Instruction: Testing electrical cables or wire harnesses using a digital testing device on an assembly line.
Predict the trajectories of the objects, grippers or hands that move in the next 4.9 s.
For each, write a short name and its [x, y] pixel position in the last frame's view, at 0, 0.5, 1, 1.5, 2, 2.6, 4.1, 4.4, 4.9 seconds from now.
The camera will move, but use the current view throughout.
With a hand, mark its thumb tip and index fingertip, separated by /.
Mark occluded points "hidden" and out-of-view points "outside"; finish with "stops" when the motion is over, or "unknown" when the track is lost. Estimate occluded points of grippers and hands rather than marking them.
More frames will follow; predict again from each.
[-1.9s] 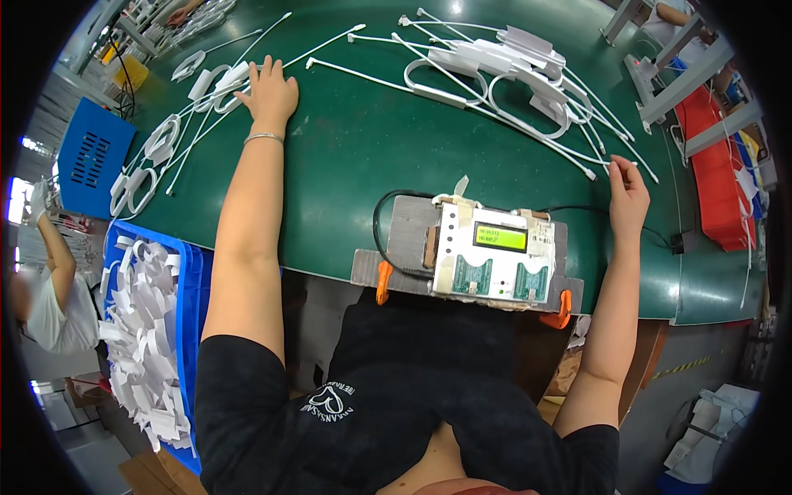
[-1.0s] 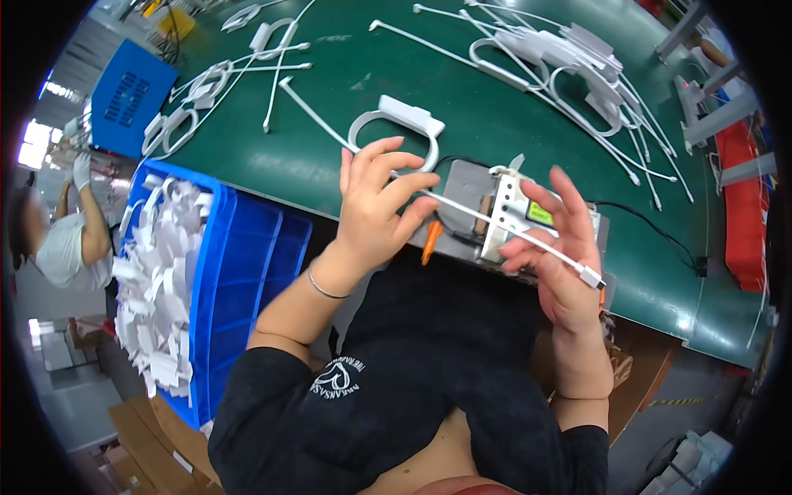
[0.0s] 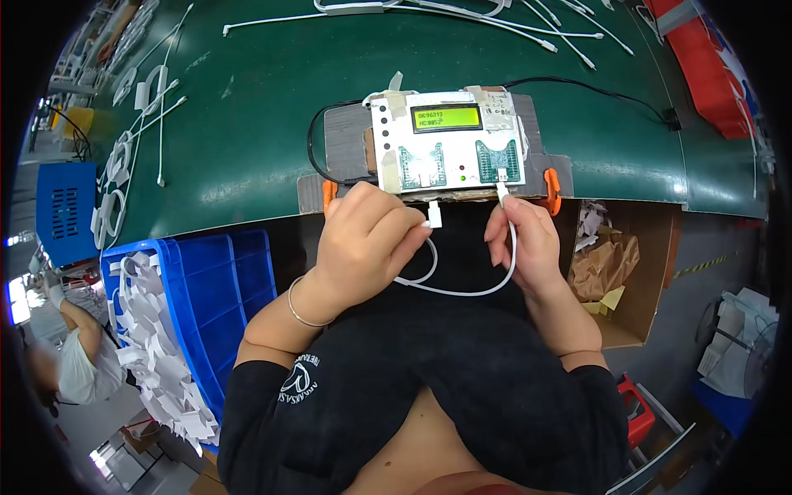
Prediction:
white coiled cable with paper sleeve: [415, 262] [413, 259] [407, 260] [405, 267] [409, 260] [469, 28] [463, 30] stops
white coiled cable with paper sleeve: [151, 89] [151, 89] [151, 89] [151, 89] [151, 89] [149, 89] [536, 178] [526, 242] [480, 244]
left hand: [416, 228]/[413, 221] [413, 213]/[410, 209] [412, 206]/[405, 202] [424, 202]/[412, 198] [265, 223]/[255, 217] [183, 108]/[163, 114] [263, 248]/[270, 223] [169, 272]/[183, 226] [386, 270]/[373, 255]
right hand: [511, 195]/[491, 236] [518, 194]/[497, 233] [512, 193]/[489, 228] [511, 184]/[487, 215] [616, 158]/[595, 188] [574, 11]/[565, 6] [707, 231]/[700, 191] [665, 242]/[675, 194] [663, 239]/[625, 197]

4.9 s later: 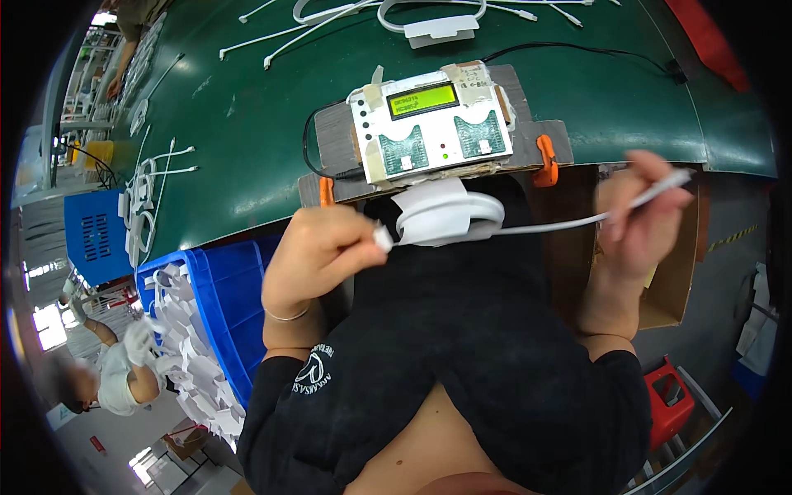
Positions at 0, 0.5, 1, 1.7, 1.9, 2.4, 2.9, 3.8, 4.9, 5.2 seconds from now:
white coiled cable with paper sleeve: [448, 217] [452, 216] [443, 216] [438, 219] [438, 219] [442, 219] [450, 218] outside outside outside
left hand: [384, 256]/[371, 243] [409, 199]/[399, 195] [404, 191]/[391, 174] [397, 196]/[390, 183] [394, 195]/[389, 183] [403, 189]/[393, 182] [386, 218]/[385, 204] [280, 57]/[263, 38] [86, 296]/[89, 226] [122, 329]/[123, 272]
right hand: [676, 196]/[626, 152] [505, 163]/[496, 202] [496, 175]/[489, 214] [506, 166]/[486, 201] [505, 162]/[484, 199] [491, 158]/[477, 194] [491, 236]/[492, 255] outside outside outside

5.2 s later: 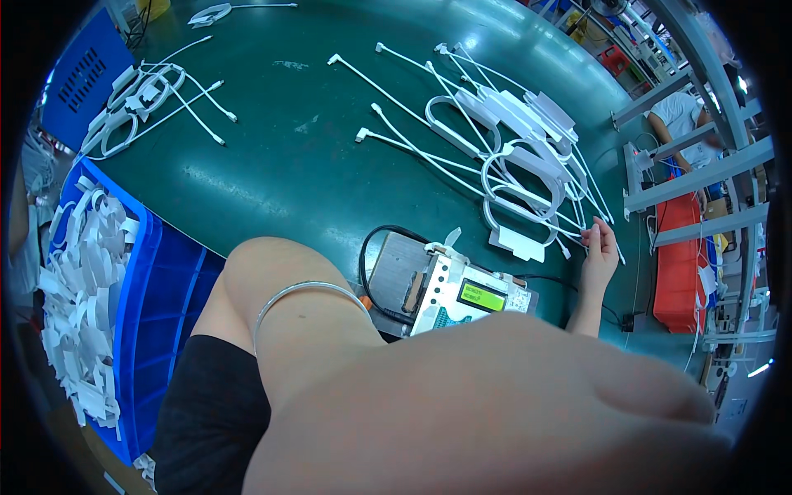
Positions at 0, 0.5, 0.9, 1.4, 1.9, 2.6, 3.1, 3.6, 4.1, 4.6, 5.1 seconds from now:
white coiled cable with paper sleeve: [151, 92] [151, 92] [151, 92] [151, 92] [151, 92] [151, 92] [151, 92] [151, 92] [140, 103] [206, 220] [251, 208]
white coiled cable with paper sleeve: hidden hidden hidden hidden [86, 138] [86, 138] [86, 138] [86, 138] [86, 138] [200, 103] [219, 97]
left hand: outside/[491, 492] outside outside outside/[493, 479] [279, 191]/[267, 149] [267, 184]/[257, 159] [265, 182]/[257, 159] [263, 178]/[255, 156] [210, 91]/[211, 92] [396, 255]/[402, 236] [353, 360]/[373, 350]
right hand: [596, 226]/[594, 217] [596, 226]/[593, 218] [597, 227]/[594, 219] [597, 227]/[594, 220] [589, 219]/[585, 210] [575, 220]/[572, 212] [572, 221]/[570, 213] [571, 222]/[569, 215] [566, 225]/[566, 217] [578, 242]/[580, 226] [389, 379]/[376, 364]

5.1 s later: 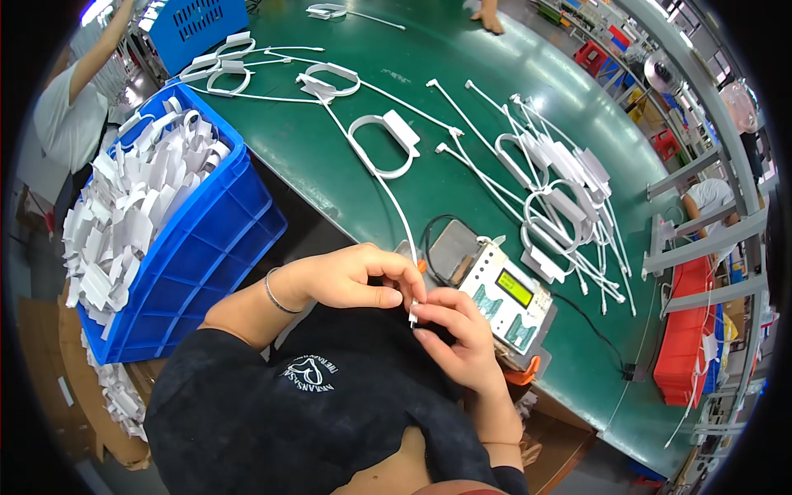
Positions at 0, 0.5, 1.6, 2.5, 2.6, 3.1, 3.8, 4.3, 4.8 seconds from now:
white coiled cable with paper sleeve: [381, 145] [364, 305] [493, 372] [473, 332] [469, 332] [468, 336] [476, 336] [463, 335] [451, 328]
left hand: [402, 300]/[421, 297] [339, 178]/[329, 160] [384, 324]/[393, 322] [440, 349]/[430, 322] [444, 353]/[445, 330] [448, 330]/[449, 322] [451, 326]/[449, 315] [455, 326]/[456, 314] [415, 368]/[416, 349]
right hand: [422, 333]/[419, 310] [530, 483]/[521, 479] [622, 462]/[624, 459] [505, 352]/[482, 361] [507, 353]/[483, 360] [510, 349]/[485, 350] [504, 351]/[478, 355] [498, 351]/[471, 358] [458, 402]/[471, 410]

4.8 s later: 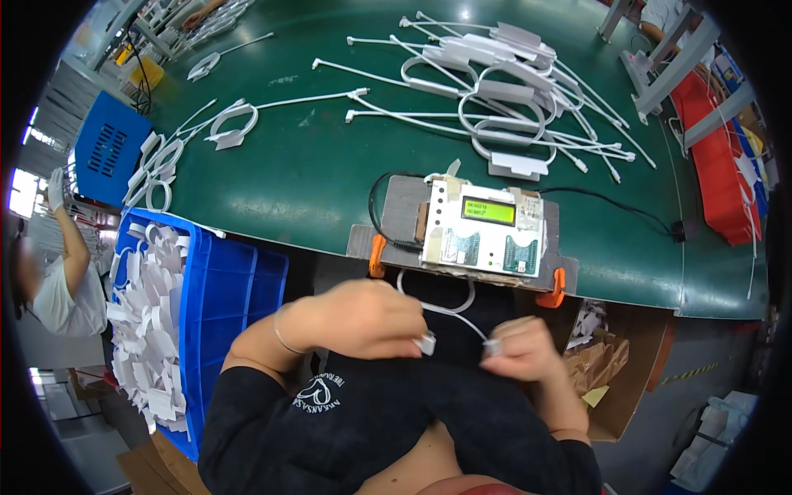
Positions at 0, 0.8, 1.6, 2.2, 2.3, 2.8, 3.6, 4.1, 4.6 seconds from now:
white coiled cable with paper sleeve: [436, 291] [507, 149] [514, 101] stops
white coiled cable with paper sleeve: [233, 125] [229, 131] [268, 160] [399, 311] [417, 320] [429, 322] [423, 319] [430, 316] [598, 126]
left hand: [416, 348]/[408, 330] [316, 103]/[306, 102] [367, 211]/[358, 203] [396, 262]/[391, 249] [428, 294]/[428, 277] [442, 282]/[439, 277] [448, 278]/[447, 271] [435, 302]/[429, 293] [253, 65]/[263, 34]
right hand: [493, 357]/[512, 358] [518, 178]/[508, 132] [416, 281]/[406, 253] [526, 288]/[507, 311] [517, 292]/[502, 318] [528, 283]/[505, 302] [522, 279]/[503, 300] [521, 286]/[511, 312] [687, 213]/[669, 206]

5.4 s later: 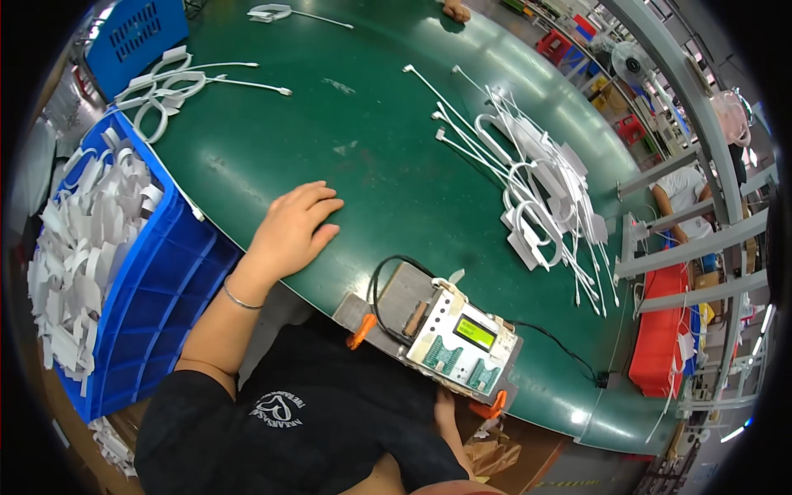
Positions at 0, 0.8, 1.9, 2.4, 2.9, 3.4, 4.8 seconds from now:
white coiled cable with paper sleeve: [178, 87] [178, 87] [178, 87] [178, 87] [257, 139] [344, 320] [410, 401]
left hand: [337, 226]/[344, 201] [342, 225]/[348, 201] [341, 223]/[347, 200] [267, 95]/[268, 71] [373, 201]/[363, 197] [286, 214]/[275, 188] [413, 357]/[430, 349]
right hand: [437, 390]/[440, 382] [440, 398]/[436, 400] [450, 381]/[448, 374] [477, 396]/[476, 393] [420, 433]/[415, 400] [496, 467]/[483, 462] [510, 415]/[488, 417]

